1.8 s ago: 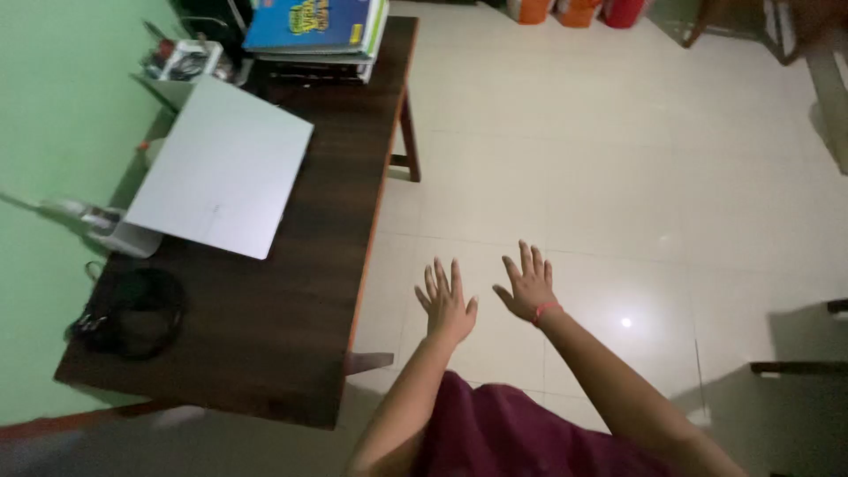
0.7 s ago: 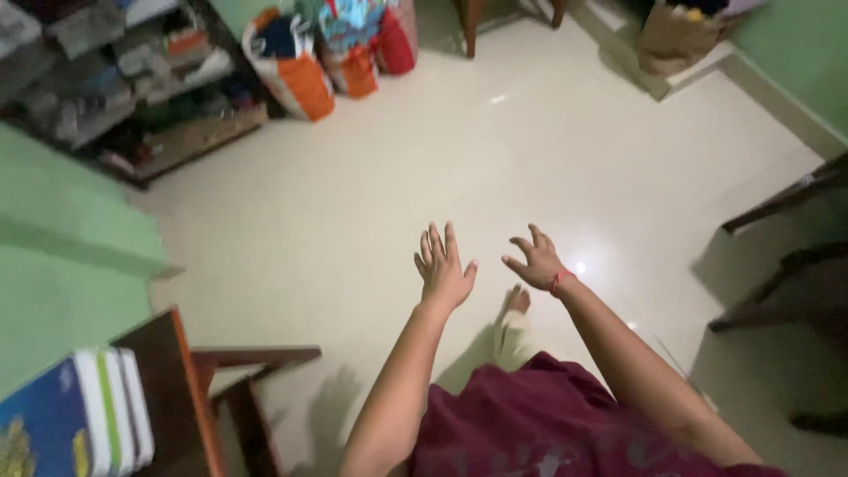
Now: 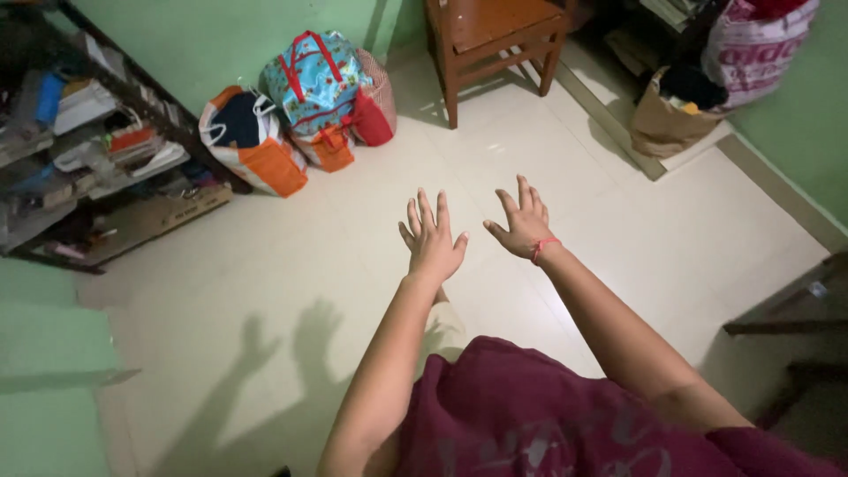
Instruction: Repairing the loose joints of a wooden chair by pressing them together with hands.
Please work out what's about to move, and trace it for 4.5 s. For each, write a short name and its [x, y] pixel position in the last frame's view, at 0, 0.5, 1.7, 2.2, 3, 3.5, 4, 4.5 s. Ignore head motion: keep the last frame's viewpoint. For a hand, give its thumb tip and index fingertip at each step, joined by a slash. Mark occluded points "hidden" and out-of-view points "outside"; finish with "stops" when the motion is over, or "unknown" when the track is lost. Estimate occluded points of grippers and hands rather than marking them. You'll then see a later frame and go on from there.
brown wooden armchair: [496, 29] [496, 29] [496, 29] outside outside outside outside outside
left hand: [466, 236]/[440, 193] [421, 72]/[403, 32] outside outside outside outside outside outside
right hand: [485, 229]/[498, 196] [461, 90]/[472, 77] outside outside outside outside outside outside

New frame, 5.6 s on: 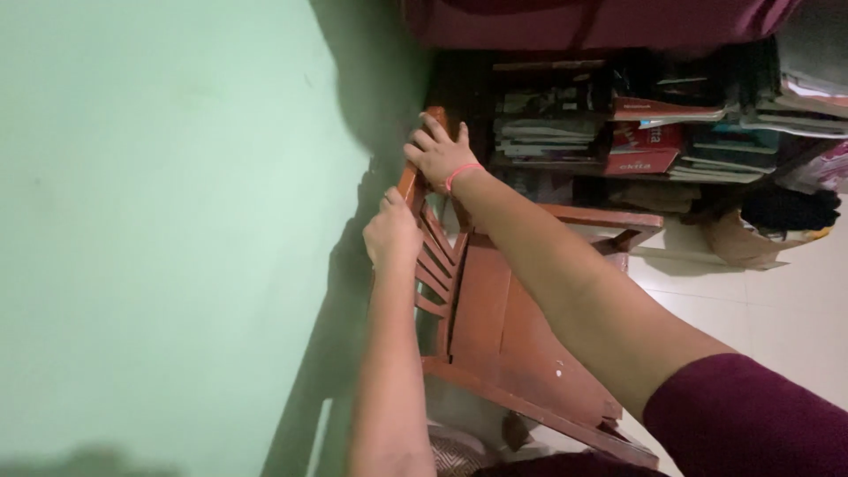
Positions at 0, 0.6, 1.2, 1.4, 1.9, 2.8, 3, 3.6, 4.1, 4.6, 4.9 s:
brown wooden armchair: [488, 291] [505, 298] [514, 281] [512, 284] [493, 312] [526, 309] [524, 311] [547, 324] [555, 324] stops
left hand: [406, 219]/[392, 197] [417, 223]/[403, 202] [438, 209]/[425, 180] [437, 206]/[425, 179] [424, 220]/[384, 178] [399, 335]/[389, 326] [400, 338]/[387, 331] [430, 372]/[410, 365] [580, 427]/[535, 399] [626, 447]/[627, 428] [621, 447]/[620, 429]
right hand: [429, 177]/[409, 152] [439, 180]/[418, 159] [463, 164]/[444, 139] [460, 165]/[444, 140] [429, 225]/[393, 196] [406, 352]/[378, 328] [403, 360]/[376, 332] [435, 399]/[407, 370] [612, 447]/[607, 391] [679, 465]/[664, 449] [681, 469]/[661, 448]

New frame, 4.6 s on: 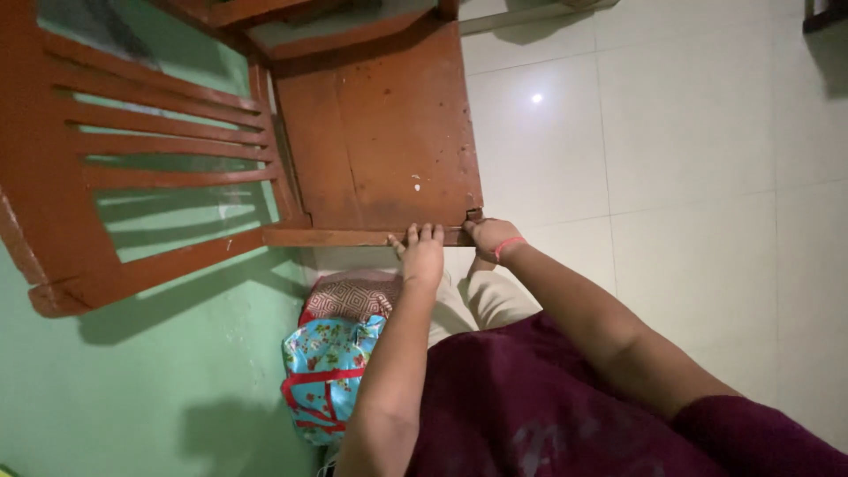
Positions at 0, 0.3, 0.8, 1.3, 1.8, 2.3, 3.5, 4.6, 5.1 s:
brown wooden armchair: [325, 148] [326, 149] [317, 160] [295, 146] [308, 133] [319, 127] [284, 110] [325, 170] [327, 163]
left hand: [435, 242]/[437, 225] [432, 243]/[434, 228] [429, 250]/[436, 224] [415, 191]/[409, 166] [317, 52]/outside [326, 61]/[310, 4] [370, 77]/[350, 12] [414, 257]/[419, 237] [413, 249]/[418, 234]
right hand: [480, 241]/[471, 231] [483, 243]/[469, 231] [483, 239]/[467, 227] [442, 194]/[439, 174] [385, 26]/outside outside [436, 24]/outside [489, 248]/[479, 235] [492, 245]/[483, 236]

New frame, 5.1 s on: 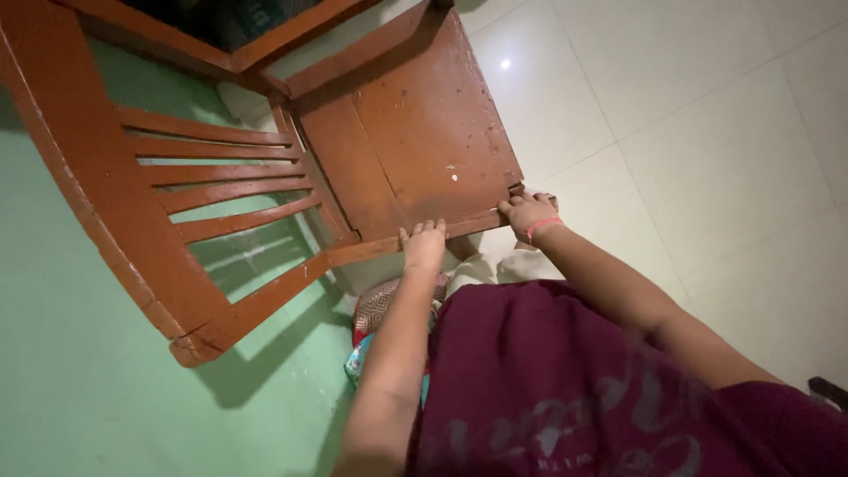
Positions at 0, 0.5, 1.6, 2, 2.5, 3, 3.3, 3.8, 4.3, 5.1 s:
brown wooden armchair: [342, 166] [342, 162] [351, 169] [343, 157] [346, 132] [347, 119] [354, 128] [365, 128] [326, 103] [356, 129]
left hand: [438, 235]/[439, 220] [437, 234]/[436, 224] [447, 254]/[443, 221] [417, 185]/[419, 168] [342, 57]/[321, 6] [355, 66]/[324, 0] [359, 66]/[329, 1] [374, 64]/outside [380, 61]/outside [485, 172]/[484, 136]
right hand: [514, 217]/[503, 210] [512, 215]/[502, 208] [518, 225]/[519, 201] [503, 174]/[508, 168] [417, 13]/outside outside outside outside outside [500, 227]/[513, 217]

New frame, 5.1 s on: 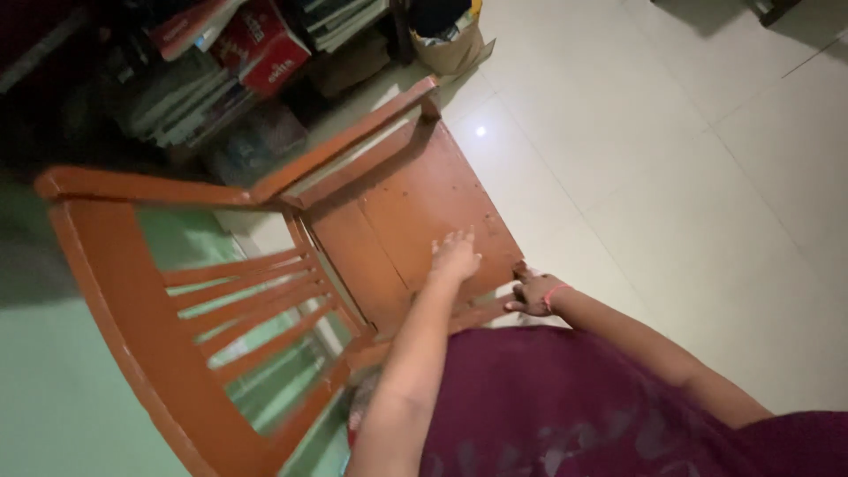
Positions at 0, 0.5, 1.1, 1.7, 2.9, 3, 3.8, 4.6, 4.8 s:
brown wooden armchair: [355, 252] [371, 274] [378, 277] [392, 281] [335, 265] [365, 262] [364, 249] [381, 215] [379, 210]
left hand: [479, 258]/[468, 227] [495, 341]/[472, 307] [499, 361]/[482, 317] [528, 360]/[499, 308] [371, 227]/[353, 205] [355, 208]/[333, 184] [358, 204]/[329, 166] [379, 174]/[359, 131] [379, 174]/[361, 128]
right hand: [508, 303]/[517, 288] [538, 312]/[520, 285] [543, 297]/[527, 290] [562, 281]/[549, 277] [454, 210]/[448, 194] [426, 199]/[417, 177] [395, 132]/[383, 122] [433, 103]/[419, 92] [435, 102]/[421, 86]

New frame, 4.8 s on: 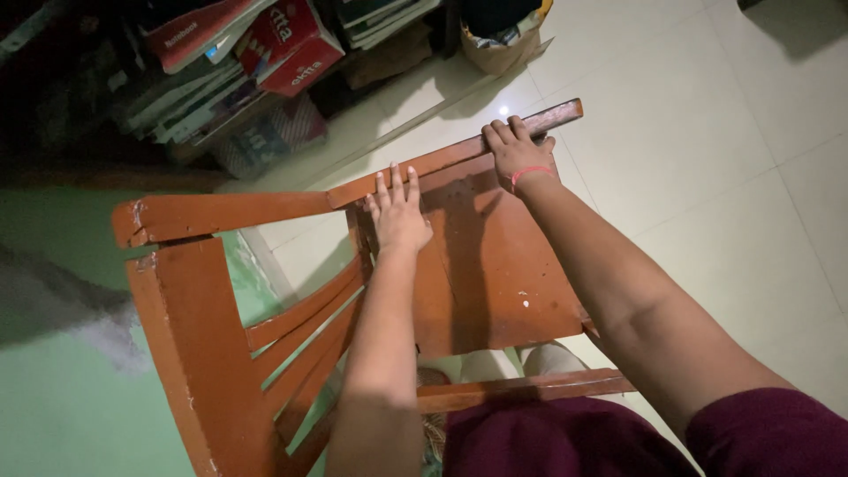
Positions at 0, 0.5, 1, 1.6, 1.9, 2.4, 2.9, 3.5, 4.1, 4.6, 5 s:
brown wooden armchair: [421, 272] [422, 265] [419, 272] [442, 299] [440, 295] [431, 308] [447, 309] [438, 314] [416, 410] [381, 459] [382, 471]
left hand: [424, 225]/[409, 168] [426, 220]/[411, 164] [508, 362]/[496, 353] [554, 404]/[536, 366] [527, 387]/[531, 355] [531, 375]/[529, 366] [548, 380]/[546, 358] [539, 425]/[524, 379] outside outside outside
right hand: [505, 151]/[489, 126] [522, 274]/[526, 228] [565, 389]/[567, 362] [587, 371]/[573, 357] [584, 367]/[573, 355] [591, 360]/[576, 348] [605, 357]/[590, 347] [613, 367]/[607, 337] outside/[421, 436] outside outside

